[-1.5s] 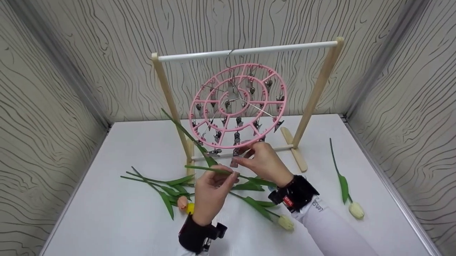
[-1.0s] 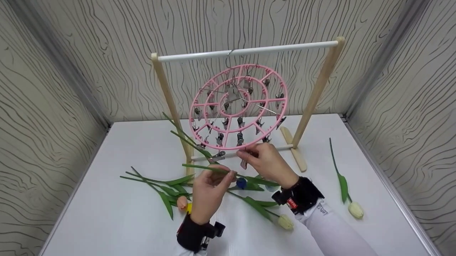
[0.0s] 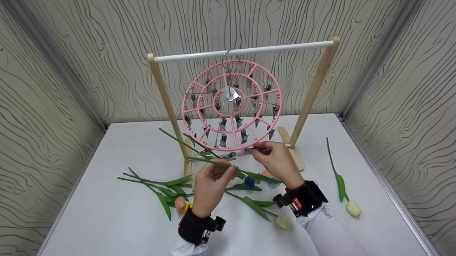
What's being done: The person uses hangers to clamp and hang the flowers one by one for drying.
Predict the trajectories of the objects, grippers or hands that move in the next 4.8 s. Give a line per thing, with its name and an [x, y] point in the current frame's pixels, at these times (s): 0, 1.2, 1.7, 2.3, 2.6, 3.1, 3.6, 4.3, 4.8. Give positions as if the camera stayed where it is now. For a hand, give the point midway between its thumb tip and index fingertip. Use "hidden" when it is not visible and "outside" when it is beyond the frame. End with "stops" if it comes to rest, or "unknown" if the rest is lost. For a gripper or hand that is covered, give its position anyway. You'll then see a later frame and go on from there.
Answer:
light blue tulip: [236, 169] [241, 164] [241, 164] [240, 163] [240, 159] [236, 159] [230, 157] stops
left hand: [238, 173] [244, 168] [243, 165] [243, 163] [243, 162] [240, 161] [232, 169] [229, 201] [230, 213]
right hand: [258, 155] [262, 165] [259, 166] [265, 167] [268, 180] [276, 187] [282, 191] [331, 187] [354, 194]

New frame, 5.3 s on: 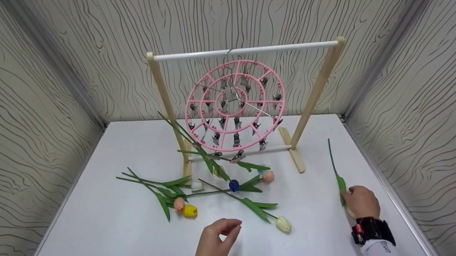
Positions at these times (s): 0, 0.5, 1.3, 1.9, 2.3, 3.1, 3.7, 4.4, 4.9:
cream tulip: [339, 178] [335, 181] [319, 197] [319, 200] [308, 191] [271, 193] [259, 195] [251, 197] [247, 196]
left hand: [247, 230] [253, 234] [250, 225] [255, 217] [261, 203] [270, 192] [258, 193] [254, 197] [251, 197]
right hand: [351, 197] [347, 203] [337, 225] [330, 230] [317, 219] [293, 222] [282, 218] [286, 181] [277, 135]

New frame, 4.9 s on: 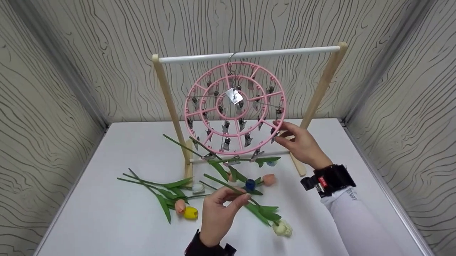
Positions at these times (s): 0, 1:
right hand: [279, 137] [280, 151]

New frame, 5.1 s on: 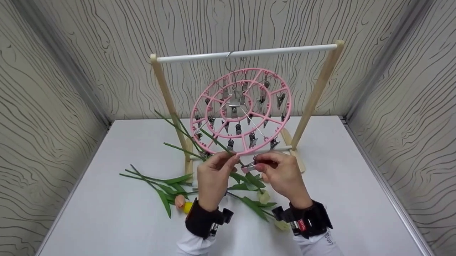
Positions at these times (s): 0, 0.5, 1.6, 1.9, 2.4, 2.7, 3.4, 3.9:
cream tulip: [242, 164] [238, 160] [252, 156] stops
left hand: [244, 162] [242, 159] [238, 165] [236, 179] [230, 189] [230, 191] [232, 201] [236, 210]
right hand: [259, 169] [258, 167] [259, 162] [261, 159] [274, 175] [278, 196] [264, 213] [269, 219]

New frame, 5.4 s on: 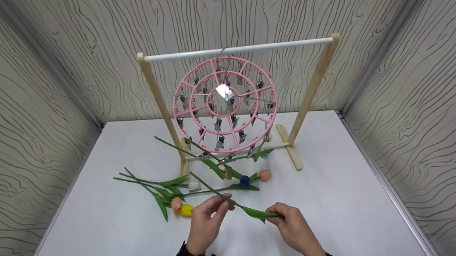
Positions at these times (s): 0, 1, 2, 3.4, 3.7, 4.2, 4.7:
pink round clip hanger: [224, 103] [224, 103] [224, 103] [230, 104] [231, 104] [233, 106] [232, 109]
cream tulip: [241, 206] [257, 208] [257, 207] [247, 198] [243, 194] [235, 183] [226, 170]
left hand: [236, 204] [266, 211] [265, 210] [252, 198] [247, 195] [237, 185] [226, 170]
right hand: [270, 223] [264, 205] [260, 204] [273, 142] [269, 154] [260, 165] [244, 171]

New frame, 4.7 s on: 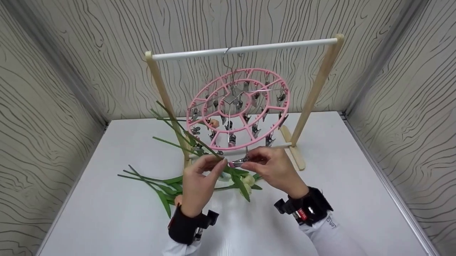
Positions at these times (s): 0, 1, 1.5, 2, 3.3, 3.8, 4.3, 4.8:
cream tulip: [231, 168] [226, 167] [232, 165] [236, 155] [247, 149] stops
peach tulip: [228, 187] [228, 187] [228, 187] [228, 187] [228, 187] [229, 188] [232, 190] [242, 212]
left hand: [231, 167] [234, 165] [237, 164] [236, 159] [215, 197] [211, 199] [215, 204] [225, 216]
right hand: [248, 169] [246, 168] [249, 163] [278, 174] [290, 206] [291, 211] [287, 214] [282, 218]

